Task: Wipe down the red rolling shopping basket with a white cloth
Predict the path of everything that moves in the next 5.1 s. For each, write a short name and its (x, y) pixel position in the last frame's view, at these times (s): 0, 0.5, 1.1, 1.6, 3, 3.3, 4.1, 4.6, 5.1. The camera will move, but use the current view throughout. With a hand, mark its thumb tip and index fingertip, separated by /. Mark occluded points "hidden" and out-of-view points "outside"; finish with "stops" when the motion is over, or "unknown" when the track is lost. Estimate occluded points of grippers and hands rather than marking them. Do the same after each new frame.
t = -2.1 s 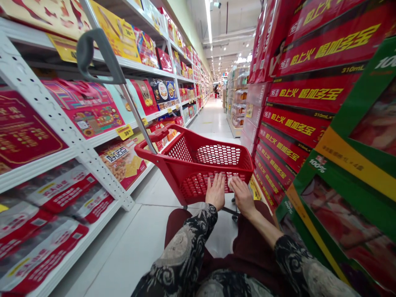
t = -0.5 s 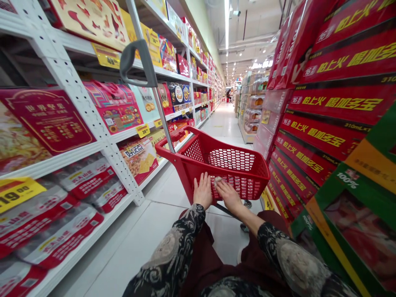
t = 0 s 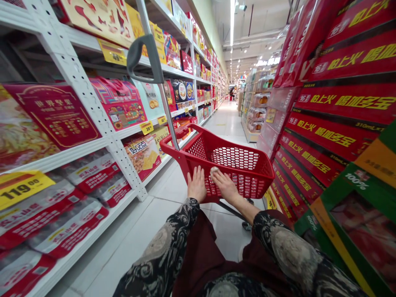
white cloth: (214, 172) (203, 163) (194, 160) (178, 152) (229, 181) (234, 173) (257, 182) (269, 170) (263, 168)
left hand: (202, 184)/(203, 169) (195, 182)/(195, 168) (188, 183)/(187, 167) (183, 182)/(180, 167) (223, 190)/(224, 175) (226, 189)/(228, 174) (235, 191)/(239, 176) (215, 175)/(215, 162) (225, 180)/(225, 165)
right hand: (220, 183)/(211, 177) (209, 177)/(200, 171) (199, 172)/(191, 166) (183, 164)/(175, 158) (237, 191)/(227, 184) (244, 184)/(236, 175) (266, 194)/(257, 185) (269, 181)/(271, 168) (263, 175)/(258, 165)

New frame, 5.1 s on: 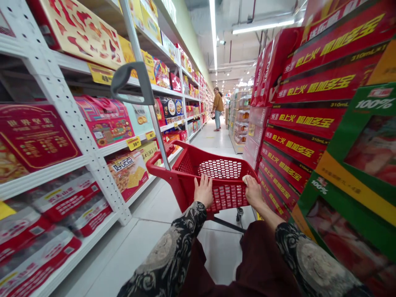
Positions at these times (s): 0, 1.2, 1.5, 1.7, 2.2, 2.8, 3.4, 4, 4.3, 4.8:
red shopping cart with flag pole: (210, 178) (221, 183) (222, 183) (217, 183) (222, 184) (223, 183) (222, 182) stops
white cloth: (246, 179) (195, 171) (208, 136) (183, 94) (181, 151) (194, 164) (202, 172) (221, 167) (225, 165) (241, 165)
left hand: (212, 194)/(211, 178) (191, 174)/(192, 172) (199, 174)/(197, 164) (197, 173)/(191, 159) (185, 175)/(180, 158) (185, 177)/(185, 169) (189, 177)/(187, 173) (216, 182)/(216, 168) (218, 179)/(217, 168) (226, 179)/(222, 166)
right hand: (247, 186)/(242, 176) (199, 178)/(195, 165) (211, 149)/(208, 133) (196, 117)/(180, 103) (191, 166)/(181, 160) (202, 180)/(191, 173) (209, 186)/(199, 176) (226, 182)/(221, 169) (232, 176)/(222, 163) (246, 173)/(235, 163)

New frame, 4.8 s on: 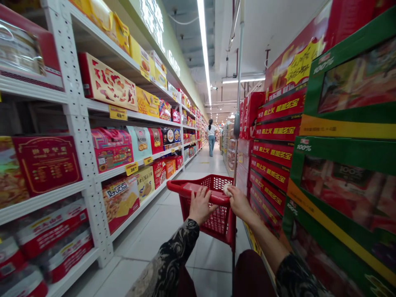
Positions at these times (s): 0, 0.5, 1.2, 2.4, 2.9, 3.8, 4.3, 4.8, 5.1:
white cloth: (228, 190) (240, 185) (226, 184) (221, 189) (198, 188) (193, 188) (197, 188) (190, 188) (195, 188)
left hand: (215, 203)/(212, 191) (212, 200)/(205, 189) (212, 203)/(209, 190) (225, 198)/(222, 189) (200, 195)/(200, 187) (190, 196)/(193, 187) (195, 194)/(196, 187) (190, 189)/(189, 186) (196, 188)/(196, 186)
right hand: (232, 197)/(223, 189) (241, 196)/(234, 186) (226, 196)/(222, 185) (233, 197)/(231, 182) (235, 200)/(232, 184) (236, 206)/(229, 190) stops

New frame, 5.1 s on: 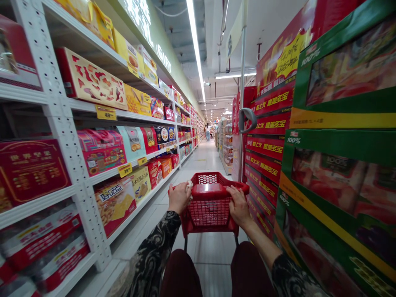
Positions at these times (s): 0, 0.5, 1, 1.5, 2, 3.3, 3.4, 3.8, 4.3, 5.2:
white cloth: (189, 186) (209, 182) (211, 182) (226, 186) (222, 187) (218, 184) (223, 183) (233, 185) (224, 183) (209, 183)
left hand: (190, 186)/(191, 184) (209, 188)/(210, 183) (211, 189)/(215, 181) (200, 198)/(198, 187) (200, 200)/(198, 186) (200, 202)/(199, 186) (200, 202)/(198, 186) (201, 202)/(199, 186) (194, 204)/(193, 189) (210, 188)/(207, 178)
right hand: (233, 201)/(225, 188) (233, 201)/(225, 189) (214, 196)/(210, 182) (231, 194)/(223, 186) (221, 198)/(214, 188) (226, 197)/(217, 187) (230, 196)/(222, 186) (237, 193)/(231, 183) (225, 192)/(220, 182) (205, 202)/(204, 183)

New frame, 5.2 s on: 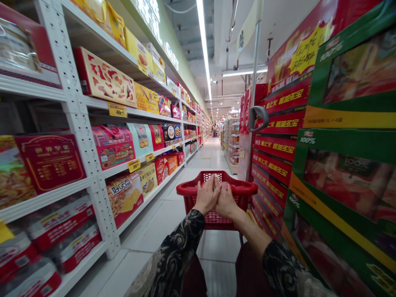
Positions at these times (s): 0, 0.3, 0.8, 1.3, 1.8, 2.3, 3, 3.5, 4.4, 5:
white cloth: (216, 181) (213, 184) (211, 182) (203, 182) (210, 181) (222, 183) (209, 182) (217, 181) (192, 183) (202, 186)
left hand: (217, 186)/(215, 176) (215, 193)/(215, 183) (214, 191)/(215, 181) (206, 188)/(207, 180) (213, 189)/(214, 180) (222, 195)/(223, 183) (211, 191)/(212, 182) (217, 192)/(219, 183) (195, 189)/(196, 183) (206, 194)/(206, 188)
right hand: (212, 200)/(211, 181) (230, 199)/(227, 183) (235, 196)/(231, 180) (239, 195)/(235, 179) (239, 196)/(236, 179) (237, 197)/(233, 182) (233, 196)/(228, 183) (227, 197)/(221, 184) (230, 196)/(227, 185) (235, 190)/(235, 181)

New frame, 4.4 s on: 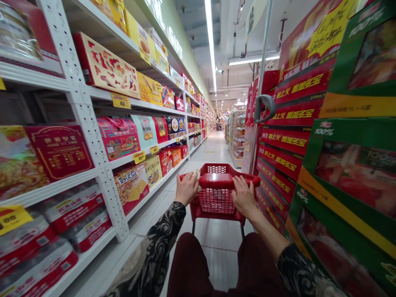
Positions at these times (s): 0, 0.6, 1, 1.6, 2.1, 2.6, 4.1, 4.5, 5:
white cloth: (197, 175) (207, 178) (214, 186) (219, 183) (224, 182) (223, 185) (208, 192) (191, 190) (208, 188)
left hand: (199, 181)/(200, 175) (210, 186)/(210, 180) (215, 187)/(215, 179) (218, 182)/(219, 177) (224, 183)/(224, 179) (223, 186)/(224, 179) (209, 196)/(212, 187) (189, 197)/(192, 190) (204, 197)/(208, 188)
right hand: (235, 189)/(232, 178) (240, 183)/(240, 174) (233, 186)/(231, 177) (232, 186)/(228, 177) (230, 185)/(224, 180) (242, 188)/(239, 182) (230, 199)/(226, 189) (228, 200)/(225, 191) (227, 200)/(223, 191)

